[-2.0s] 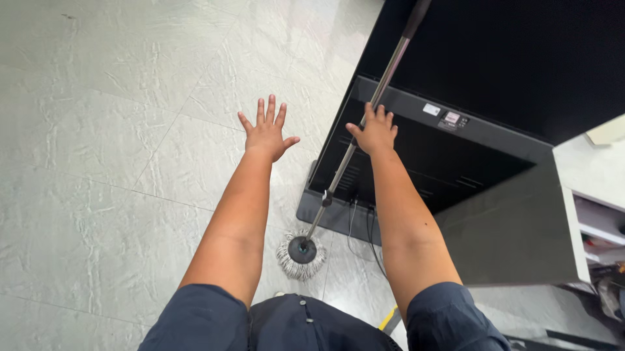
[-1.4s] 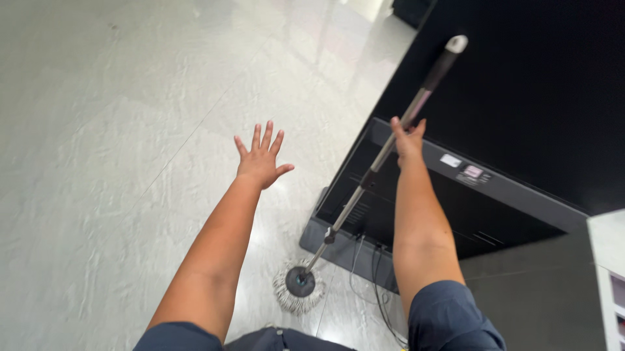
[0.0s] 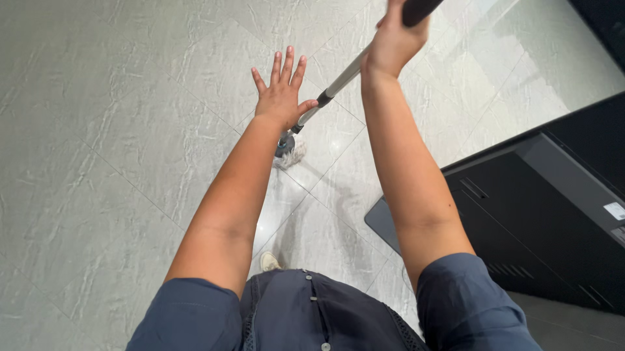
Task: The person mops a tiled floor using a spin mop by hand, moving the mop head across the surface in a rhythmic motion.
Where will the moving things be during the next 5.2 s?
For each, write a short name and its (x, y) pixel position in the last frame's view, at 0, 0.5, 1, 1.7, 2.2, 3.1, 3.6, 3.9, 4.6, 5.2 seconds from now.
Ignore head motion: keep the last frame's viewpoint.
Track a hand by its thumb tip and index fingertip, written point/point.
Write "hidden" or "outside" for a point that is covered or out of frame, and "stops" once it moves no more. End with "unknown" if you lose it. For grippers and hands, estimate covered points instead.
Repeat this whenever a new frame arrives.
spin mop with metal handle: (325, 98) (284, 90) (303, 104) (330, 172) (302, 159) (271, 105) (238, 27) outside outside outside
left hand: (319, 104)/(303, 56) (298, 90)/(283, 38) (319, 120)/(335, 55) (380, 118)/(395, 84) (285, 111)/(287, 76) (211, 80)/(175, 48) (206, 53)/(174, 27) (200, 22)/outside outside outside
right hand: outside/(394, 5) outside (403, 44)/(411, 50) (401, 217)/(407, 216) (347, 213)/(343, 206) (333, 128)/(326, 117) (277, 48)/(273, 42) (259, 12)/(260, 11) outside outside

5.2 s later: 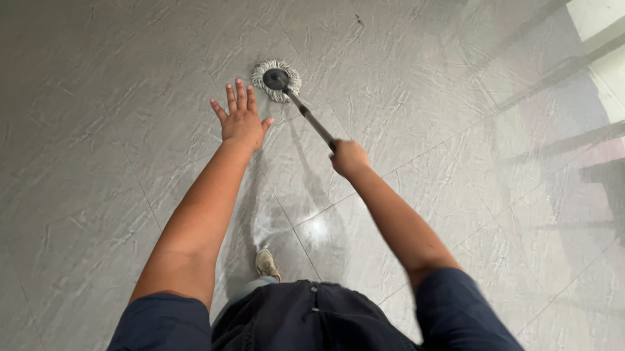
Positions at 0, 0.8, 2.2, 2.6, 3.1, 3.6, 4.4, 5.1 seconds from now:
spin mop with metal handle: (304, 110) (290, 61) (273, 26) (261, 42) (278, 71) (288, 112) (255, 107) (261, 165)
left hand: (272, 118)/(249, 86) (254, 64)/(231, 34) (241, 23)/outside (250, 36)/(228, 3) (253, 49)/(228, 19) (260, 122)/(235, 96) (241, 158)/(216, 132) (245, 159)/(222, 132)
right hand: (331, 156)/(333, 148) (340, 98)/(340, 91) (324, 62)/(322, 57) (303, 92)/(301, 82) (339, 101)/(340, 101) (341, 161)/(338, 152) (290, 142)/(288, 135) (309, 229)/(313, 215)

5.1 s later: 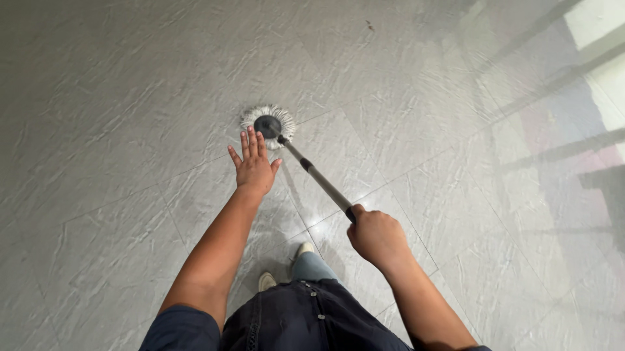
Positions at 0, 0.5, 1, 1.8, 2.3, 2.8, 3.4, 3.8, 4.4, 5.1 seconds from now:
spin mop with metal handle: (307, 165) (282, 71) (305, 44) outside outside outside outside outside outside outside
left hand: (280, 159)/(258, 133) (256, 118)/(232, 95) (251, 71)/(227, 47) outside outside outside outside outside outside outside
right hand: (355, 226)/(356, 213) (312, 115)/(314, 109) (369, 70)/(368, 67) outside outside outside outside outside outside outside

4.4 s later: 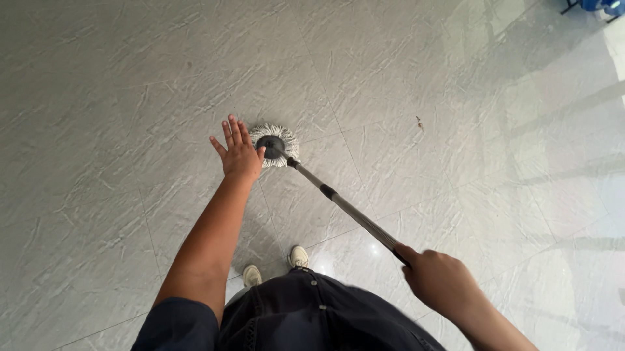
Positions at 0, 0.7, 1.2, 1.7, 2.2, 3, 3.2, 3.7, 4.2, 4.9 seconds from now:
spin mop with metal handle: (328, 191) (296, 119) (304, 124) (308, 130) (329, 152) (349, 162) (347, 154) (299, 112) (347, 216) (330, 161)
left hand: (263, 148)/(239, 121) (261, 149)/(237, 125) (268, 137)/(245, 112) (263, 141)/(240, 116) (275, 139)/(252, 113) (287, 140)/(266, 113) (289, 137)/(268, 110) (259, 135)/(237, 107) (298, 154)/(290, 122) (279, 170)/(270, 138)
right hand: (407, 268)/(400, 245) (340, 165)/(338, 156) (349, 165)/(347, 159) (353, 183)/(351, 170) (393, 204)/(388, 190) (433, 213)/(421, 197) (429, 194)/(420, 182) (356, 152)/(348, 145) (423, 322)/(421, 296) (354, 232)/(355, 218)

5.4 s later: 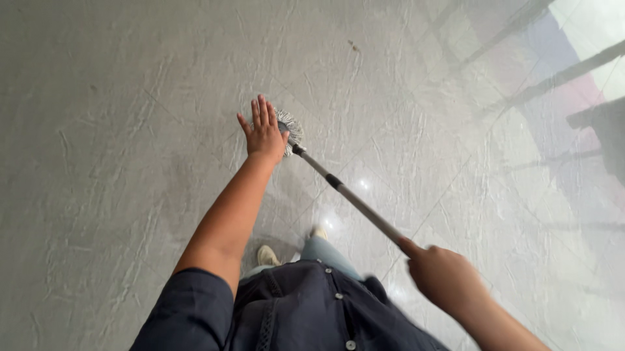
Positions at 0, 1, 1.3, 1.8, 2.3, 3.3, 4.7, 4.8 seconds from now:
spin mop with metal handle: (334, 181) (416, 194) (378, 156) (353, 142) (378, 156) (293, 78) outside outside
left hand: (287, 133)/(267, 101) (319, 160)/(297, 138) (310, 165)/(284, 145) (301, 168)/(275, 148) (303, 157)/(275, 139) (196, 94)/(159, 77) (123, 2)/outside (111, 8)/outside
right hand: (412, 264)/(404, 235) (522, 257)/(504, 235) (444, 199)/(435, 186) (407, 193)/(399, 177) (462, 191)/(448, 176) (393, 90)/(383, 76) (265, 6)/outside (232, 3)/outside

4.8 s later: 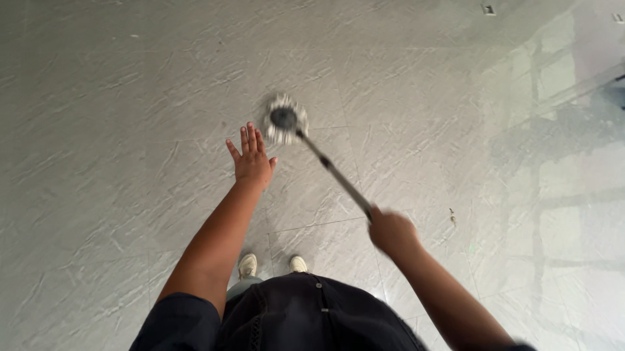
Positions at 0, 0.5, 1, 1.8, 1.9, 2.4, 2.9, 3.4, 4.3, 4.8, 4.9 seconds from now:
spin mop with metal handle: (326, 162) (319, 154) (326, 181) (336, 170) (340, 181) (308, 111) (341, 186) (321, 117) (337, 176) (318, 117) (326, 139)
left hand: (274, 158)/(257, 130) (259, 157)/(239, 129) (270, 144)/(253, 116) (269, 144)/(252, 115) (273, 145)/(254, 116) (268, 151)/(251, 123) (294, 142)/(280, 112) (285, 136)/(270, 107) (298, 143)/(284, 114) (273, 147)/(256, 118) (278, 145)/(262, 116)
right hand: (372, 223)/(376, 208) (360, 226)/(363, 206) (381, 262)/(384, 241) (406, 240)/(404, 223) (415, 261)/(411, 239) (334, 161)/(335, 155) (406, 283)/(401, 256) (342, 171)/(344, 163) (386, 264)/(387, 243) (339, 172)/(341, 162) (353, 207)/(356, 189)

